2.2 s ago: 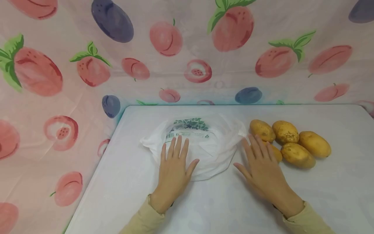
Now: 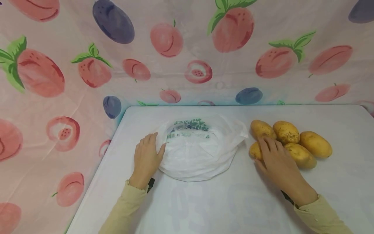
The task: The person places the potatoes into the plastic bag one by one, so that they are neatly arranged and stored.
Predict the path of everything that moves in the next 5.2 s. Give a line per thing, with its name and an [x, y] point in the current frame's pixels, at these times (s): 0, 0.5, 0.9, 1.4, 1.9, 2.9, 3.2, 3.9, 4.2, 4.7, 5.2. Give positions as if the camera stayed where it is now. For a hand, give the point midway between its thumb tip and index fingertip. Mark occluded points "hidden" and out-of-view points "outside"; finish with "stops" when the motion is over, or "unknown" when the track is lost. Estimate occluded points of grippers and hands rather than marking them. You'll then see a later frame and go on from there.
yellow potato: [262, 152] [262, 152] [262, 152] [262, 152] [262, 148] [258, 136] [255, 135] [241, 133] [230, 134] [216, 133] [203, 134]
right hand: [258, 149] [258, 150] [258, 151] [258, 150] [258, 147] [255, 136] [249, 134] [237, 133] [227, 134] [211, 134] [199, 136]

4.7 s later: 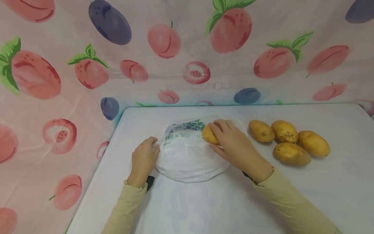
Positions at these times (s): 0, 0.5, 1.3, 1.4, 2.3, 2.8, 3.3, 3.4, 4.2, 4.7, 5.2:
yellow potato: [214, 135] [202, 135] [188, 135] [187, 134] [178, 134] stops
right hand: [210, 135] [197, 137] [183, 135] [182, 135] [174, 135] [174, 134] [173, 132] [173, 133] [173, 133] [179, 134] [183, 134]

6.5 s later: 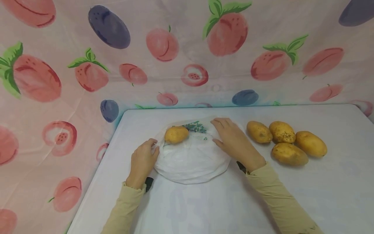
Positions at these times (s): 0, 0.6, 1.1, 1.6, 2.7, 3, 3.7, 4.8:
yellow potato: [259, 132] [259, 132] [259, 132] [259, 132] [259, 131] [259, 131] [257, 122] [239, 116]
right hand: [214, 130] [227, 127] [238, 124] [245, 123] [252, 127] [252, 127] [251, 119] [234, 114]

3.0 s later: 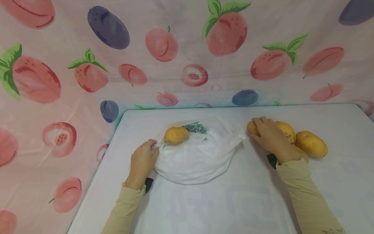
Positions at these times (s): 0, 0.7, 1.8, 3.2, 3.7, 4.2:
yellow potato: [259, 131] [257, 122] [238, 116] [211, 128] [204, 131] [201, 132]
right hand: [252, 128] [251, 120] [233, 114] [206, 129] [198, 131] [196, 131]

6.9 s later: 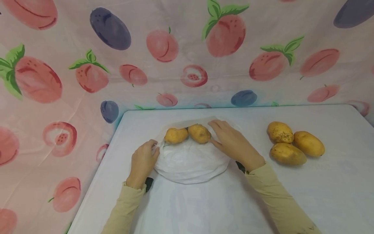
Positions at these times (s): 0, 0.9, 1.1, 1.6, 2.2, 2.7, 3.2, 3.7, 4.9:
yellow potato: [288, 154] [288, 154] [288, 154] [288, 154] [288, 154] [288, 154] [288, 154] [285, 153] [270, 138]
right hand: [211, 133] [230, 136] [235, 136] [249, 139] [262, 143] [267, 150] [271, 153] [274, 153] [258, 139]

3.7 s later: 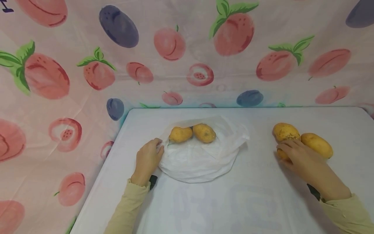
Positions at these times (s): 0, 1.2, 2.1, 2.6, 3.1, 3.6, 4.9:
yellow potato: [293, 155] [278, 138] [254, 133] [235, 135] [216, 138] [202, 143] [184, 147]
right hand: [280, 155] [264, 140] [241, 133] [223, 136] [206, 140] [192, 144] [173, 149]

